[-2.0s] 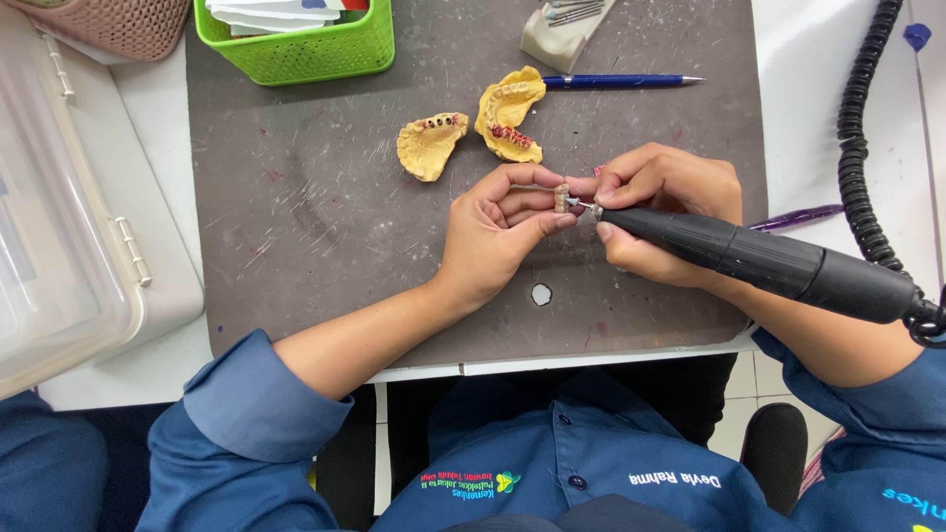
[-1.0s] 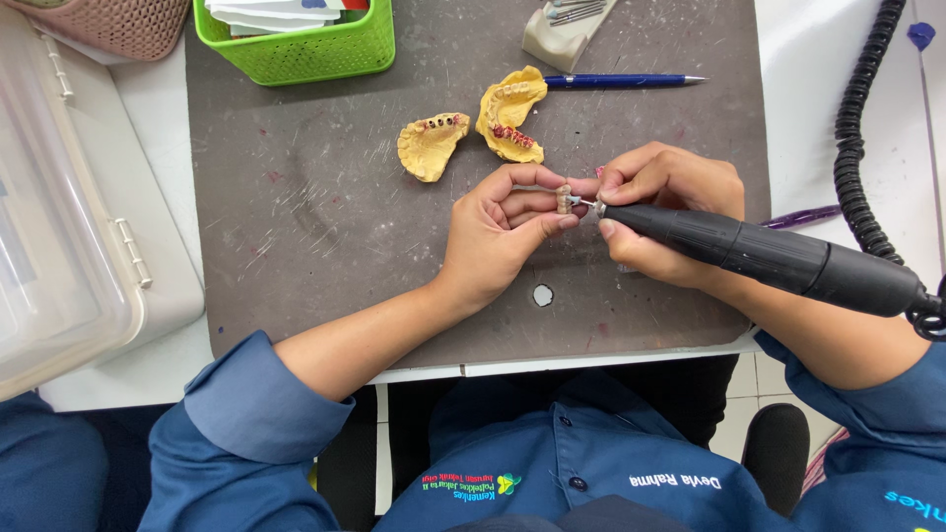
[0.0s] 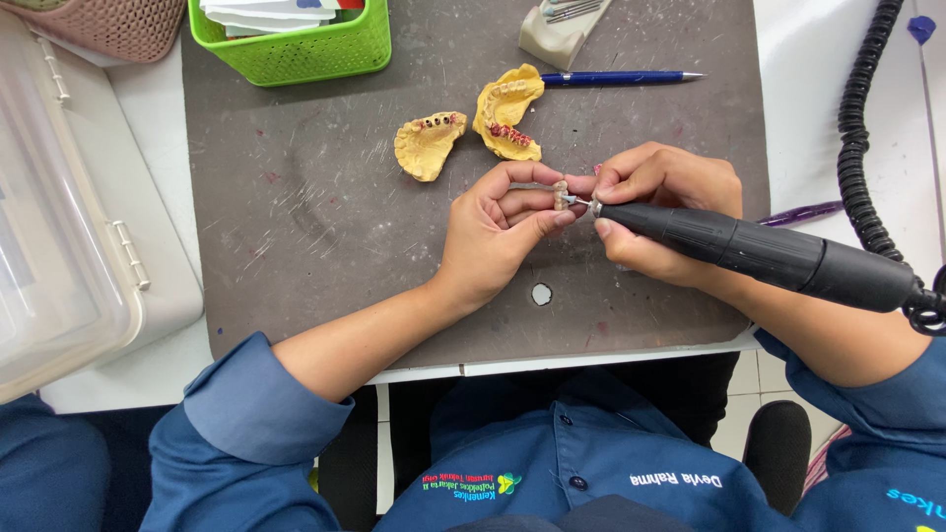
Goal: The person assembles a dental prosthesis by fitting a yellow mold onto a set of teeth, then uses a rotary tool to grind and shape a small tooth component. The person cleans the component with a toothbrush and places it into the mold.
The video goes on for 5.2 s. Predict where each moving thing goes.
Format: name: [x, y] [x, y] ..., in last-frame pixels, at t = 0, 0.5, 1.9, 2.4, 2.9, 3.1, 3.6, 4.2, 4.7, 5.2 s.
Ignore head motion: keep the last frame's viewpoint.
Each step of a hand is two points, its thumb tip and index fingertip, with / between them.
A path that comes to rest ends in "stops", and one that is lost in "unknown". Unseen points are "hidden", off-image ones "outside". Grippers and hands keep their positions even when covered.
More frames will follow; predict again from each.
black rotary handpiece: [754, 251] [752, 252] [757, 246] [776, 201] [725, 47] outside outside outside stops
small dental bridge: [560, 195] [560, 194] [562, 186] [567, 188] [543, 186] [544, 173] hidden hidden hidden [575, 200]
yellow dental mold with red-marked teeth: [506, 114] [506, 114] [506, 114] [506, 114] [506, 114] [506, 114] [506, 114] [506, 114] [501, 110] [487, 168]
blue mechanical pencil: [613, 77] [613, 77] [613, 77] [613, 77] [613, 77] [613, 77] [613, 77] [613, 77] [613, 77] [566, 97]
left hand: [559, 212]/[557, 178] [558, 211]/[558, 179] [544, 196]/[556, 168] [546, 191]/[557, 171] [534, 174]/[566, 158] [538, 164]/[563, 145] [548, 160]/[563, 135] [559, 175]/[567, 136] [558, 185]/[539, 112] [578, 217]/[588, 190]
right hand: [602, 218]/[613, 199] [601, 220]/[611, 196] [607, 211]/[620, 190] [638, 175]/[646, 161] [667, 94]/[673, 96] [626, 23]/[639, 57] outside/[573, 12] [643, 57]/[678, 51] [549, 109]/[542, 57] [601, 107]/[568, 85]

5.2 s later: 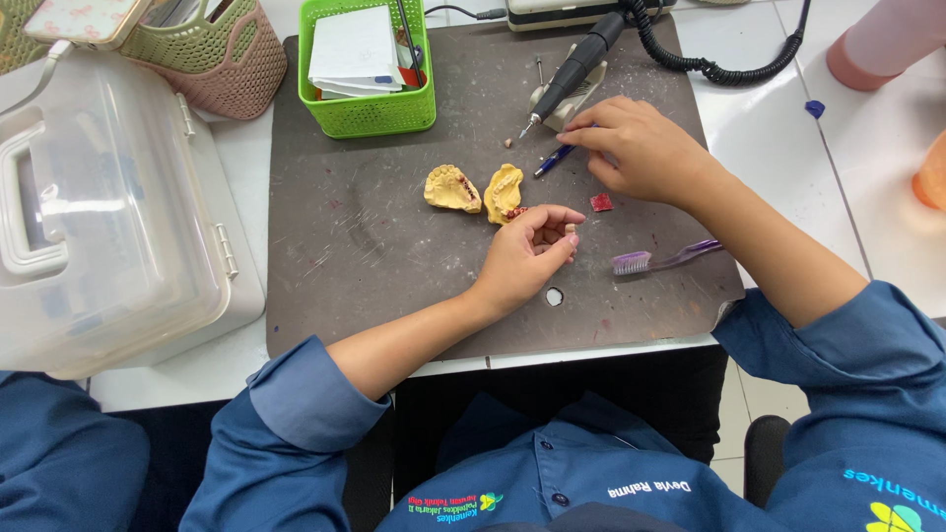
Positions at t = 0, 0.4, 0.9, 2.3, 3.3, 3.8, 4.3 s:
small dental bridge: [571, 229] [566, 232] [558, 235] [505, 250] [550, 244] hidden hidden
blue mechanical pencil: [562, 154] [603, 152] stops
purple toothbrush: [689, 253] [690, 254] outside outside outside [746, 265] [740, 275]
left hand: [574, 241]/[580, 222] [567, 240]/[578, 223] [561, 243]/[568, 226] [501, 258]/[509, 237] [549, 258]/[555, 235] [641, 259]/[642, 239] [636, 262]/[646, 242]
right hand: [587, 163]/[562, 147] [658, 274]/[656, 253] outside outside outside [704, 260]/[699, 238] [700, 278]/[696, 255]

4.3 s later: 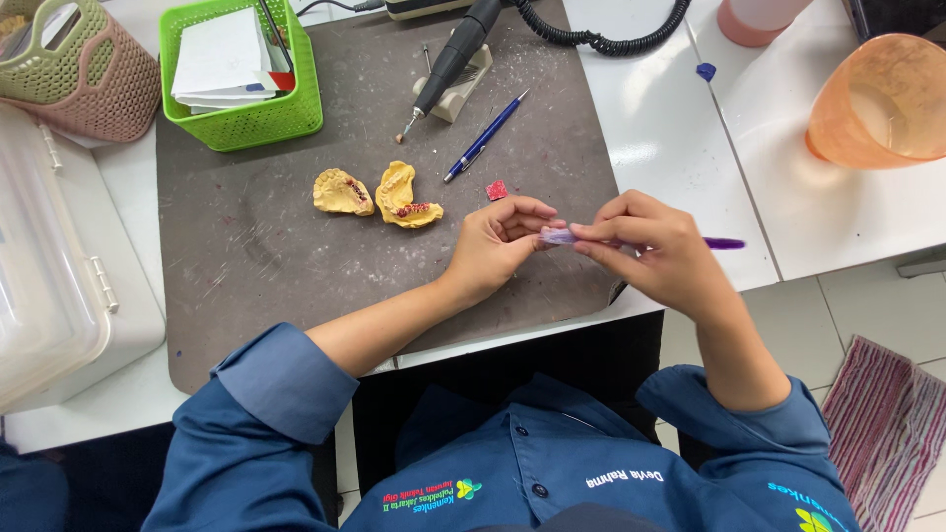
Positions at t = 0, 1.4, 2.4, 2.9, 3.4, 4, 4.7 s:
small dental bridge: hidden [543, 221] [436, 161] [446, 149] [413, 193] [408, 213] [405, 218]
yellow half-arch dental mold: [341, 192] [341, 192] [341, 192] [348, 190] [404, 216] [407, 232] [408, 234]
purple toothbrush: [639, 241] [689, 150] stops
left hand: [544, 237]/[552, 216] [532, 216]/[550, 213] [350, 208]/[328, 131] [355, 197]/[344, 166] [418, 220]/[417, 202] [426, 230]/[424, 215] [429, 232]/[428, 214]
right hand: [592, 248]/[584, 226] [557, 233]/[546, 215] [451, 170]/[441, 154] [456, 157]/[440, 133] [426, 205]/[427, 189] [425, 223]/[416, 208] [423, 227]/[416, 208]

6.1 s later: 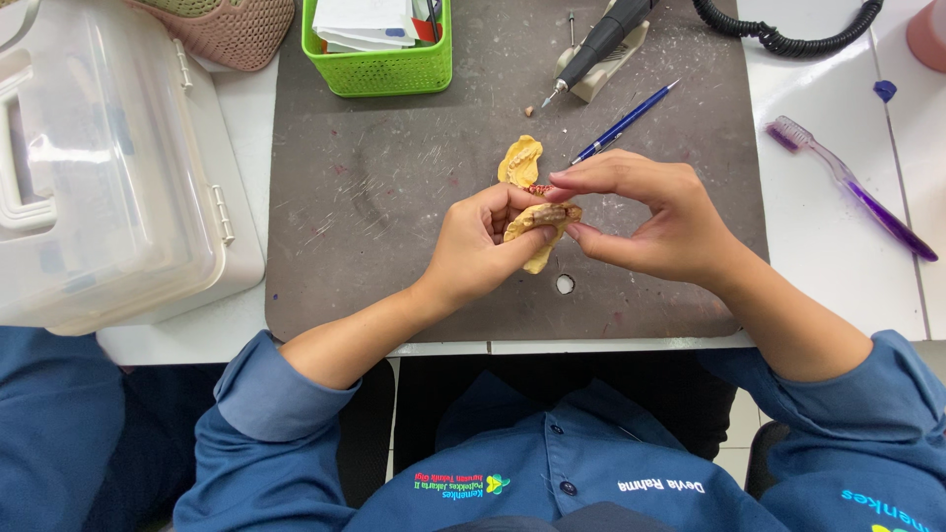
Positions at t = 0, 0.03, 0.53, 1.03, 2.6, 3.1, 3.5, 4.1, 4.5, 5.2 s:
small dental bridge: [553, 214] [551, 216] [500, 174] hidden [438, 132] [493, 147] [496, 146] [508, 161] [508, 164] [507, 169]
yellow half-arch dental mold: [535, 231] [534, 231] [500, 203] [454, 157] [453, 150] [498, 174] [498, 175] [507, 189] [490, 180] [509, 192]
left hand: [549, 233]/[551, 209] [548, 232]/[551, 208] [512, 193]/[498, 175] [428, 122]/[461, 122] [405, 124]/[458, 105] [456, 141]/[517, 123] [473, 146]/[529, 129] [487, 153]/[542, 136] [484, 140]/[519, 141] [489, 162]/[534, 154]
right hand: [574, 233]/[553, 178] [574, 233]/[554, 177] [603, 159]/[608, 155] [629, 121]/[635, 129] outside outside [768, 72]/[761, 68] [681, 238]/[673, 185] [632, 203]/[628, 181] [633, 178]/[630, 162]

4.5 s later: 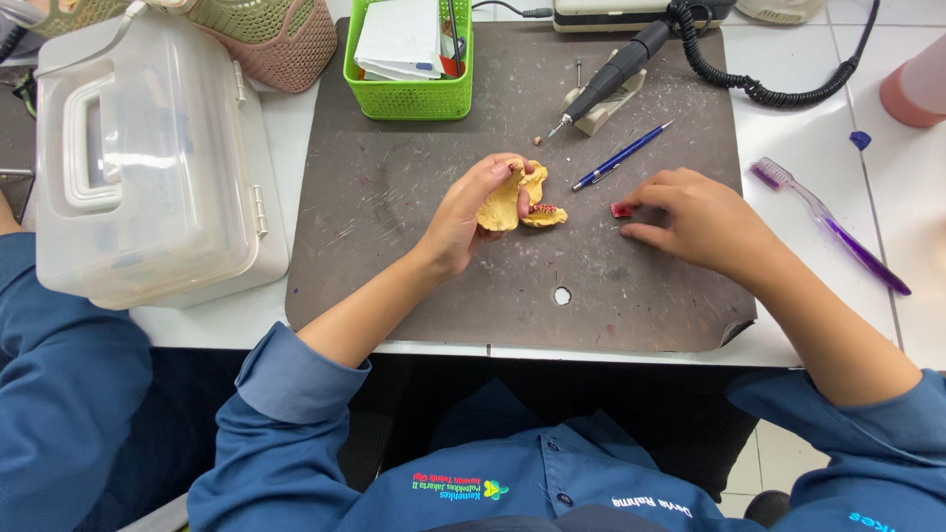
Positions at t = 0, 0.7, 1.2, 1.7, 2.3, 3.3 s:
small dental bridge: [518, 186] [517, 190] [523, 199] [529, 209] hidden [546, 246]
yellow half-arch dental mold: [501, 199] [518, 211] [523, 240] [523, 236] [513, 236] [533, 270]
left hand: [497, 164]/[529, 167] [500, 183]/[542, 178] [514, 203]/[548, 197] [513, 203]/[551, 201] [511, 202]/[547, 199] [532, 218]/[572, 241]
right hand: [630, 228]/[627, 209] [631, 204]/[628, 190] [534, 270]/[535, 199] [539, 285]/[544, 210] [531, 308]/[537, 247] [640, 180]/[634, 172]

